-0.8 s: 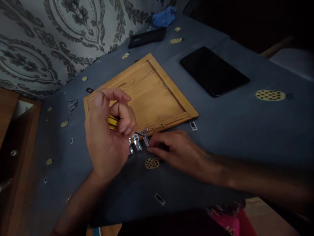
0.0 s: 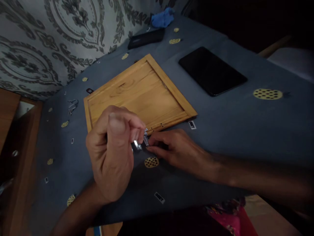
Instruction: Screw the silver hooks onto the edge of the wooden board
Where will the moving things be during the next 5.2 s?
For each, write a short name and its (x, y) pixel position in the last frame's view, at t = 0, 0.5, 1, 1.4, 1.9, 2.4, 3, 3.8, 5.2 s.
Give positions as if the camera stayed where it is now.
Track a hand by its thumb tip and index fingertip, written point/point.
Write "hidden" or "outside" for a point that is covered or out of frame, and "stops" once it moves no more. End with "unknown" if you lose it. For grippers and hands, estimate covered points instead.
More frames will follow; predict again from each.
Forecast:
yellow and black screwdriver: hidden hidden hidden (134, 114) (104, 128) (115, 131) hidden hidden hidden

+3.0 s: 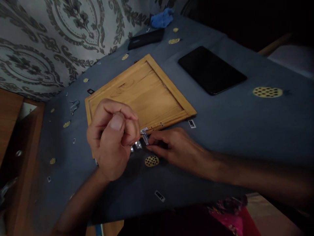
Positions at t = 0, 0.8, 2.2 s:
left hand: (122, 108)/(139, 121) (118, 107)/(134, 119) (144, 97)/(156, 125)

